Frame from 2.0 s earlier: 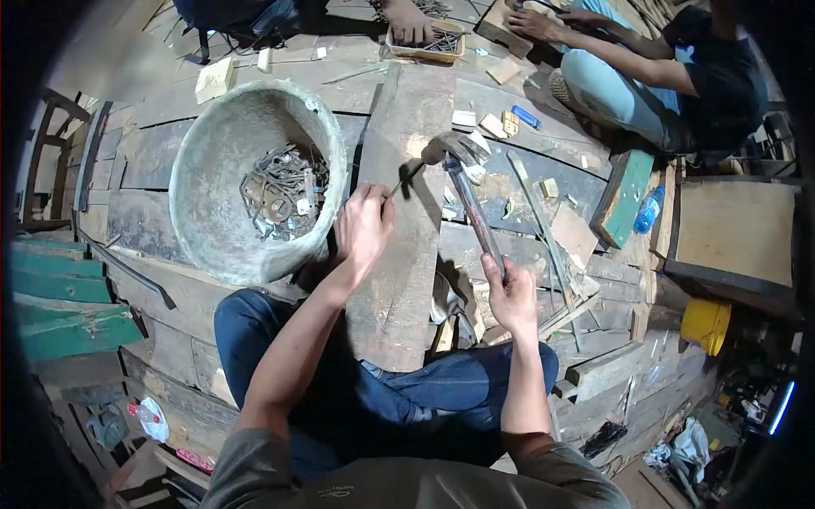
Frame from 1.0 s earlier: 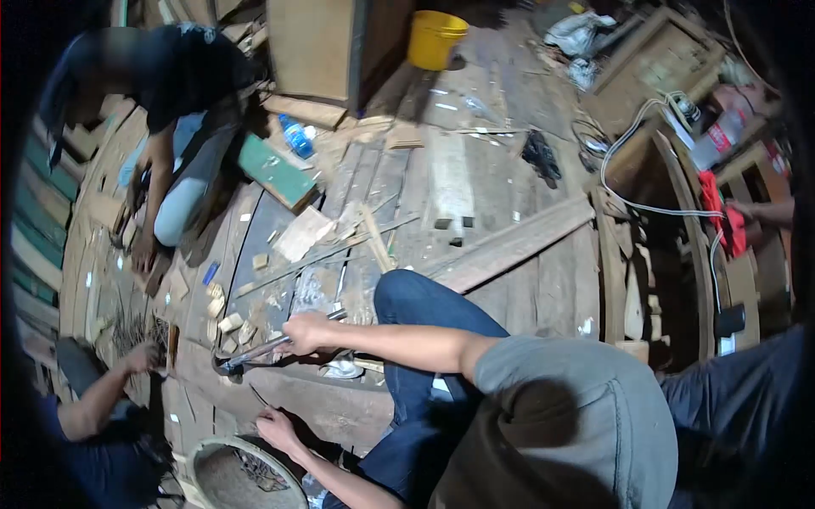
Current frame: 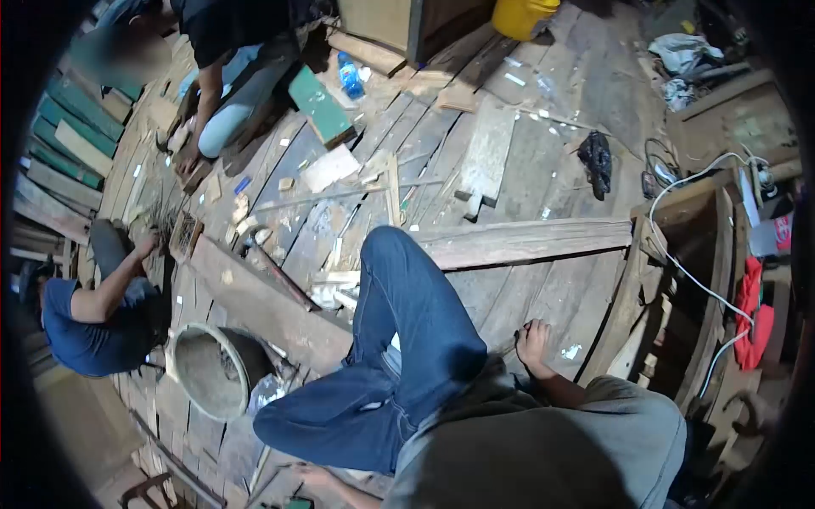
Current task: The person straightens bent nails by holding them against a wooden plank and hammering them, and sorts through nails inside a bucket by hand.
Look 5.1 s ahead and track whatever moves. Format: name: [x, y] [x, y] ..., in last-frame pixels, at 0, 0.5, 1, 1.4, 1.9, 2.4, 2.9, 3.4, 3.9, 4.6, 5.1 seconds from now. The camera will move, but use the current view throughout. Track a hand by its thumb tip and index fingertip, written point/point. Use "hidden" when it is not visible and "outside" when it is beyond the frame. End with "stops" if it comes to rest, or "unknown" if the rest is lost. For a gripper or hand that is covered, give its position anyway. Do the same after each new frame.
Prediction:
left hand: [293, 461]/[300, 459] [344, 423]/[349, 426] [330, 408]/[335, 412] [325, 410]/[331, 415] [339, 448]/[345, 450] [344, 447]/[350, 449] [360, 438]/[360, 445] [336, 453]/[345, 453] [321, 449]/[330, 448] [277, 306]/[284, 315] [328, 287]/[327, 302]
right hand: [524, 332]/[529, 328] [521, 334]/[528, 329] [525, 335]/[537, 338] [520, 320]/[530, 326] [511, 323]/[523, 327] [486, 329]/[503, 328] [473, 318]/[493, 316] [481, 326]/[496, 324] [505, 328]/[524, 327] [527, 338]/[531, 338] [495, 441]/[495, 450]

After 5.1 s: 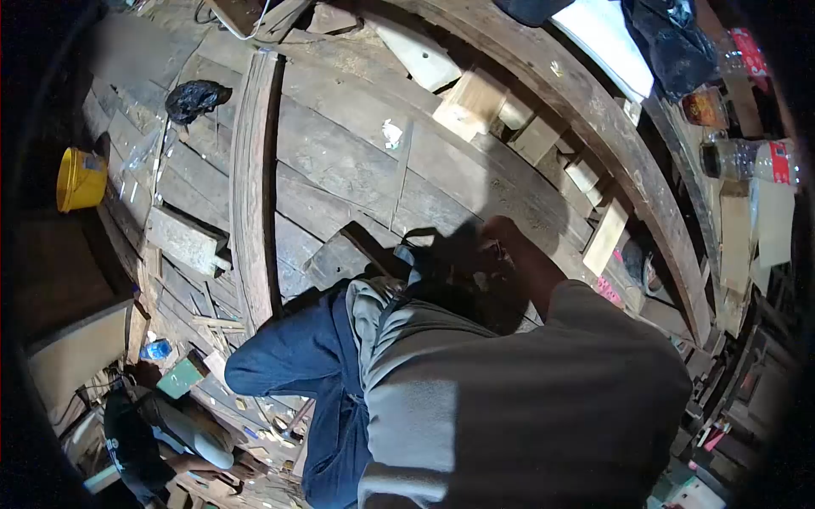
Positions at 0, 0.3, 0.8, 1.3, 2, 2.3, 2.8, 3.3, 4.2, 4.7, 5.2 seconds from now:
claw hammer: [298, 417] [298, 417] [298, 417] [295, 419] [295, 416] [293, 417] [288, 416] [272, 432] [308, 436] [315, 435] [310, 440]
long bent nail: hidden hidden outside [332, 441] stops
left hand: [289, 407]/[304, 406] [349, 451]/[361, 445] outside [339, 450]/[342, 443] [337, 441]/[336, 442] stops
right hand: [480, 249]/[492, 251] [325, 239]/[337, 233] [265, 409]/[264, 404] [302, 415]/[295, 409] [307, 410]/[298, 406] [303, 412]/[293, 407] [295, 417]/[287, 405] [284, 433]/[282, 421] [317, 443]/[312, 427] stops

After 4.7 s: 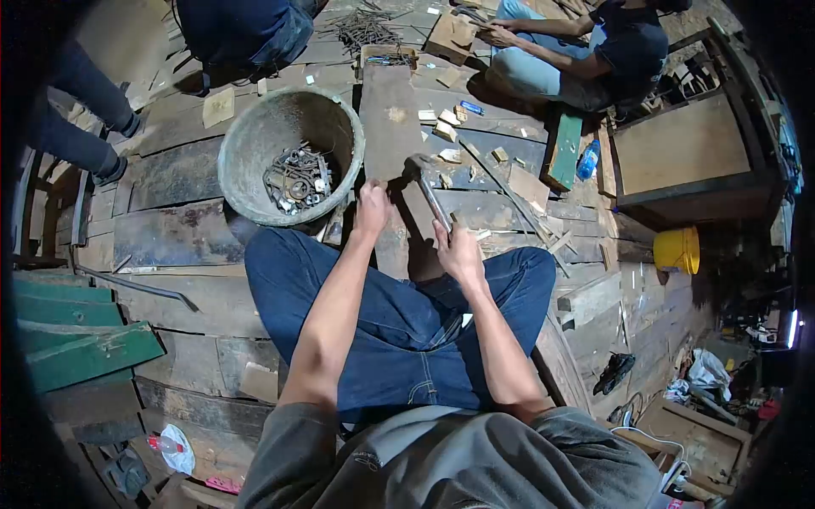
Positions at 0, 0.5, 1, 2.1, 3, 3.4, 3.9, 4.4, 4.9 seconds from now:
claw hammer: [432, 201] [442, 193] [435, 206] [446, 203] [433, 202] [434, 204] [447, 190] [437, 206] [493, 217]
left hand: [384, 190]/[385, 187] [385, 191]/[387, 185] [388, 191]/[389, 189] [385, 189]/[388, 183] [383, 189]/[385, 184] [384, 188]/[387, 185] [385, 189]/[385, 184] [386, 192]/[389, 182] [426, 254]/[429, 235]
right hand: [438, 223]/[448, 235] [442, 221]/[451, 232] [438, 224]/[448, 237] [446, 227]/[453, 240] [434, 223]/[444, 234] [435, 223]/[444, 237] [445, 215]/[453, 230] [436, 231]/[445, 244] [480, 234]/[480, 255]

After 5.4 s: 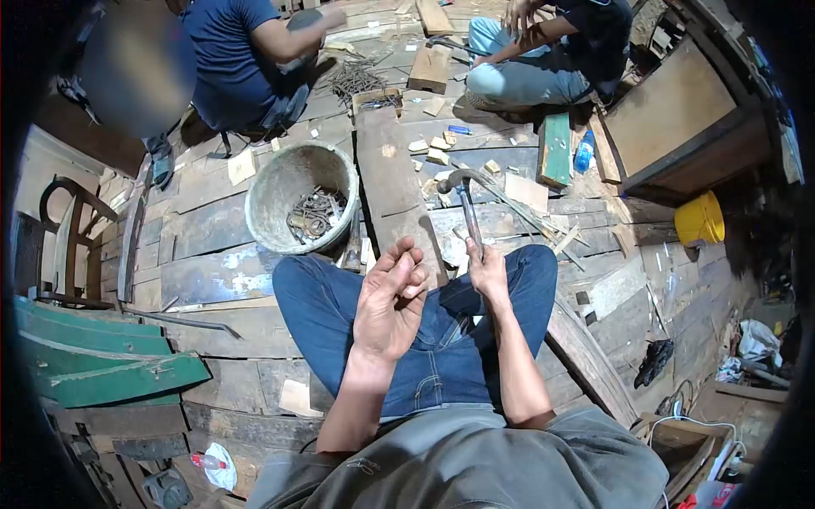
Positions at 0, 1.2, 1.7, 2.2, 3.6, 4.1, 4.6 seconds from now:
long bent nail: [400, 213] [400, 213] [400, 213] [400, 213] [407, 226] stops
left hand: [400, 261]/[411, 240] [399, 215]/[397, 210] [393, 222]/[388, 212] [399, 229]/[394, 209] [391, 226]/[392, 219] [397, 228]/[394, 222] [398, 238]/[395, 230]
right hand: [469, 239]/[474, 259] [470, 212]/[475, 237] [463, 217]/[467, 237] [470, 216]/[469, 234] stops

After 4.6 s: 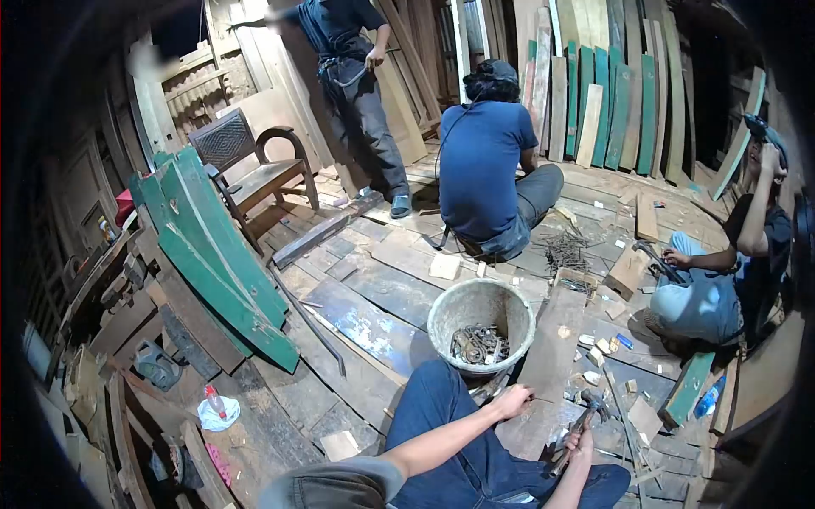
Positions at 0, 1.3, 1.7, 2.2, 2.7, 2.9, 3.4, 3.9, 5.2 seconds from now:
left hand: [528, 404]/[531, 396] [515, 406]/[518, 402] [519, 403]/[530, 391] [519, 401]/[525, 397] [521, 395]/[531, 385] [519, 396]/[532, 385] [524, 393]/[533, 382] [525, 394]/[533, 380] [534, 383]/[537, 375]

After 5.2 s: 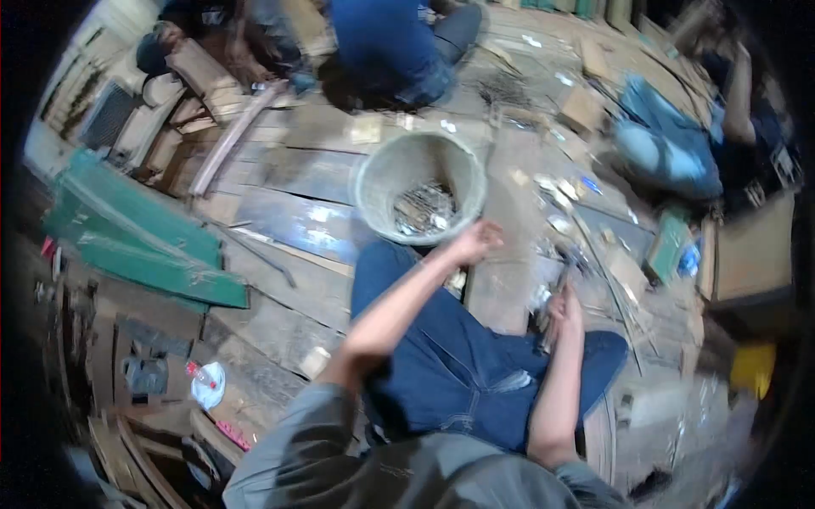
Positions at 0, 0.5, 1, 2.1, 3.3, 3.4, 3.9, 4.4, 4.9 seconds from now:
long bent nail: [507, 261] [507, 261] [507, 261] [514, 262] [509, 249] [510, 248] [507, 246] [516, 252] [512, 224]
left hand: [499, 244]/[499, 234] [471, 234]/[497, 212] [514, 234]/[516, 214] [502, 263]/[504, 255] [501, 246]/[496, 244] [502, 245]/[496, 244] [502, 244]/[494, 250] [503, 252]/[512, 258] [504, 220]/[504, 220]

